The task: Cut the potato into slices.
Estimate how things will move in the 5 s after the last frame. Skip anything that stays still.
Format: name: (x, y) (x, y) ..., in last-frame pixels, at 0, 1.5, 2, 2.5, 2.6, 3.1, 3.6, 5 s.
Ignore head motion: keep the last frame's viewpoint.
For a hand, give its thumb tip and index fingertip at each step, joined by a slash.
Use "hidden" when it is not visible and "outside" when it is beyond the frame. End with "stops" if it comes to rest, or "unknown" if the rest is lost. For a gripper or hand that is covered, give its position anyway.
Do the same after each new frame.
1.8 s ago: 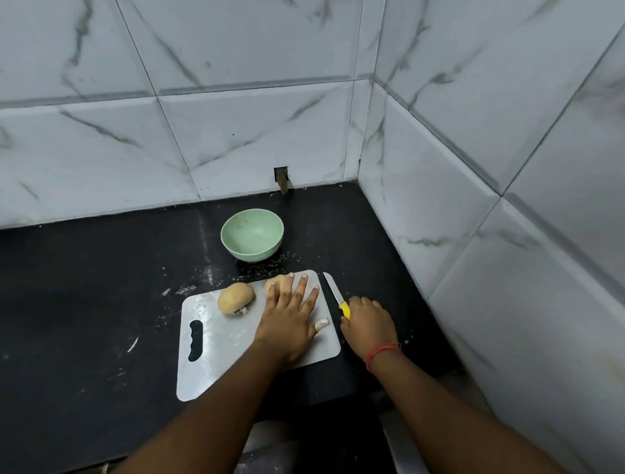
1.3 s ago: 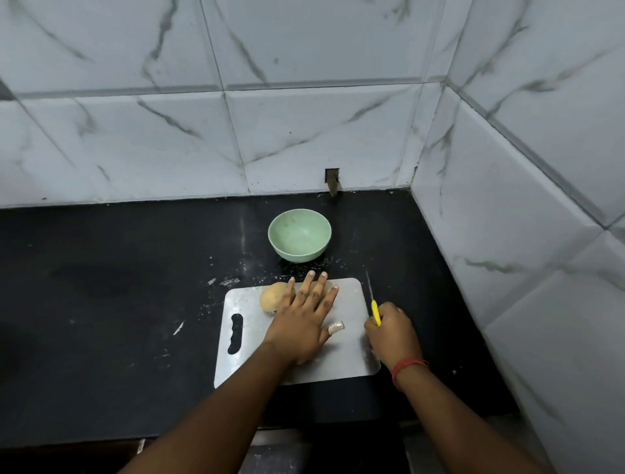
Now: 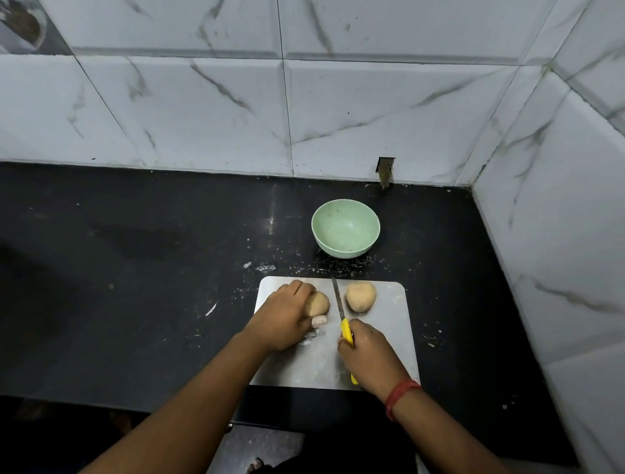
yellow-handled knife: (345, 321) (338, 320) (333, 322) (330, 319) (328, 317) (331, 330) (335, 341) (325, 326)
left hand: (322, 317)/(313, 293) (313, 314)/(309, 295) (315, 311)/(305, 303) (316, 309)/(306, 300) (318, 308)/(307, 300) (318, 304)/(307, 300) (317, 306)/(306, 299) (305, 312)/(306, 303)
right hand: (343, 336)/(351, 344) (341, 333)/(342, 337) (334, 333)/(337, 341) (329, 333)/(331, 336) (330, 334)/(330, 333) (331, 348)/(332, 340) (344, 364)/(346, 355) (325, 345)/(328, 331)

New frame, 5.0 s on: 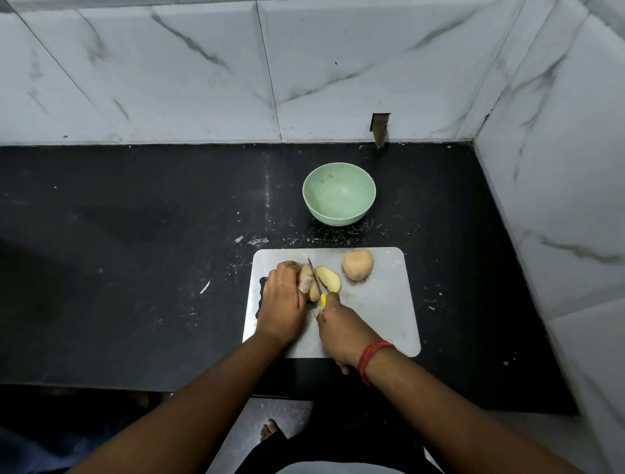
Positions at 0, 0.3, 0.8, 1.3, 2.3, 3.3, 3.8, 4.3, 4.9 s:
yellow-handled knife: (322, 296) (320, 292) (320, 293) (321, 299) (326, 297) (317, 291) (318, 292) (325, 312) (329, 311)
right hand: (323, 315)/(326, 301) (321, 307)/(325, 297) (322, 309)/(324, 300) (325, 318)/(327, 307) (322, 310)/(327, 307) (321, 308)/(323, 298) (326, 316)/(329, 299) (339, 309)/(324, 341) (332, 330)/(335, 318)

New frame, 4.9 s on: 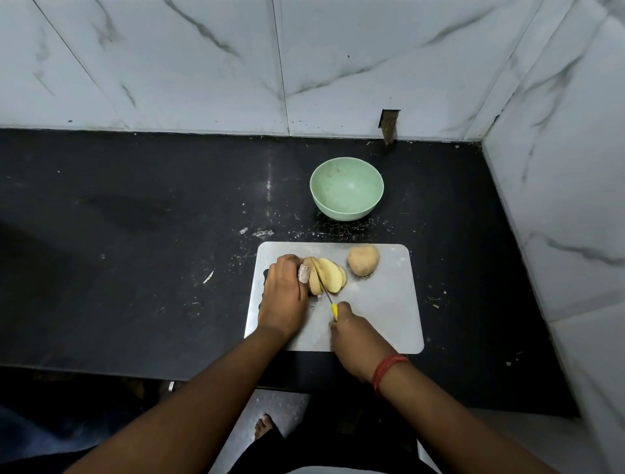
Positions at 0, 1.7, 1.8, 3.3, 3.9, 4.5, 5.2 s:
yellow-handled knife: (333, 305) hidden (337, 316) (326, 297) (328, 297) (327, 296) (321, 286)

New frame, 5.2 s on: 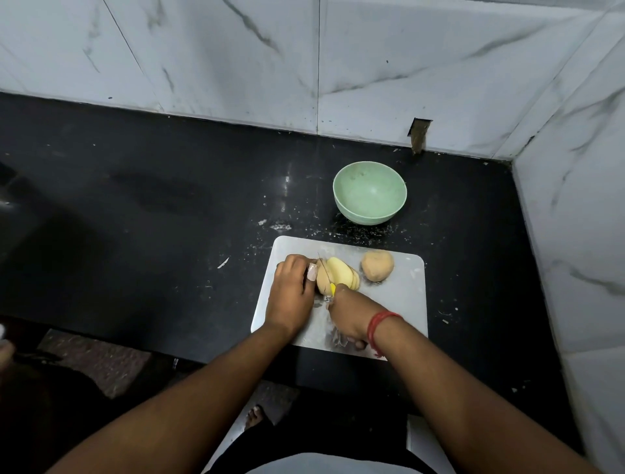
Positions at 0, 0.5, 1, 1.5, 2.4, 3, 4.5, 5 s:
yellow-handled knife: (332, 286) (333, 284) (336, 293) (340, 305) (357, 322) (348, 297) (335, 273) (338, 281)
left hand: (311, 267)/(312, 270) (319, 272)/(316, 266) (317, 272)/(315, 269) (318, 272)/(315, 269) (315, 270)/(316, 267) (314, 270)/(313, 270) (312, 277)/(313, 263) (316, 282)/(312, 260)
right hand: (342, 313)/(340, 307) (337, 305)/(338, 312) (336, 308)/(337, 304) (345, 325)/(346, 314) (354, 336)/(358, 339) (348, 312)/(350, 303) (325, 284)/(331, 283) (334, 291)/(338, 289)

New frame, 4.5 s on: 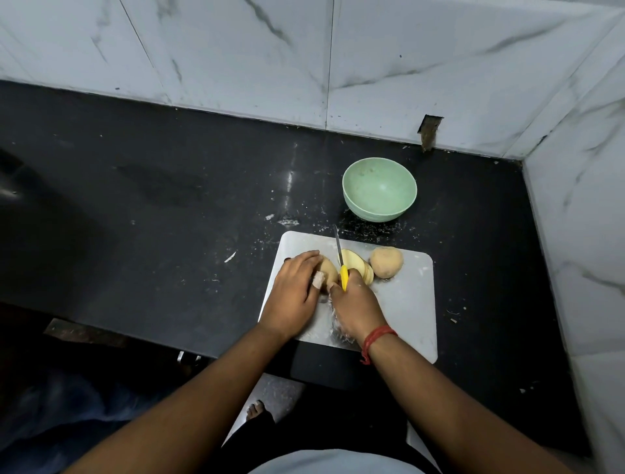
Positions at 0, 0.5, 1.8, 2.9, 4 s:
yellow-handled knife: (344, 269) (347, 277) (351, 319) (337, 291) (350, 328)
right hand: (333, 280)/(338, 279) (343, 287)/(346, 286) (360, 341)/(361, 327) (341, 319)/(345, 300) (361, 351)/(358, 336)

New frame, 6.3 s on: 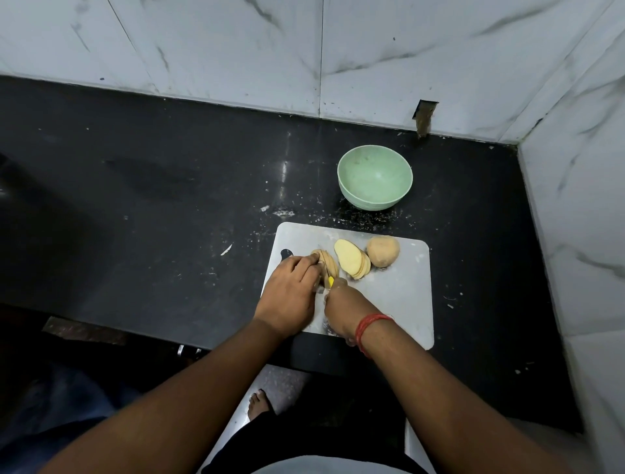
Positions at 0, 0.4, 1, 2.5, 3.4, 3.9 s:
yellow-handled knife: (330, 280) (336, 295) (333, 284) (327, 274) (325, 273) (325, 269)
right hand: (331, 295)/(333, 288) (338, 312)/(340, 305) (336, 307)/(337, 298) (333, 290)/(332, 278) (330, 296)/(340, 270) (334, 286)/(332, 288)

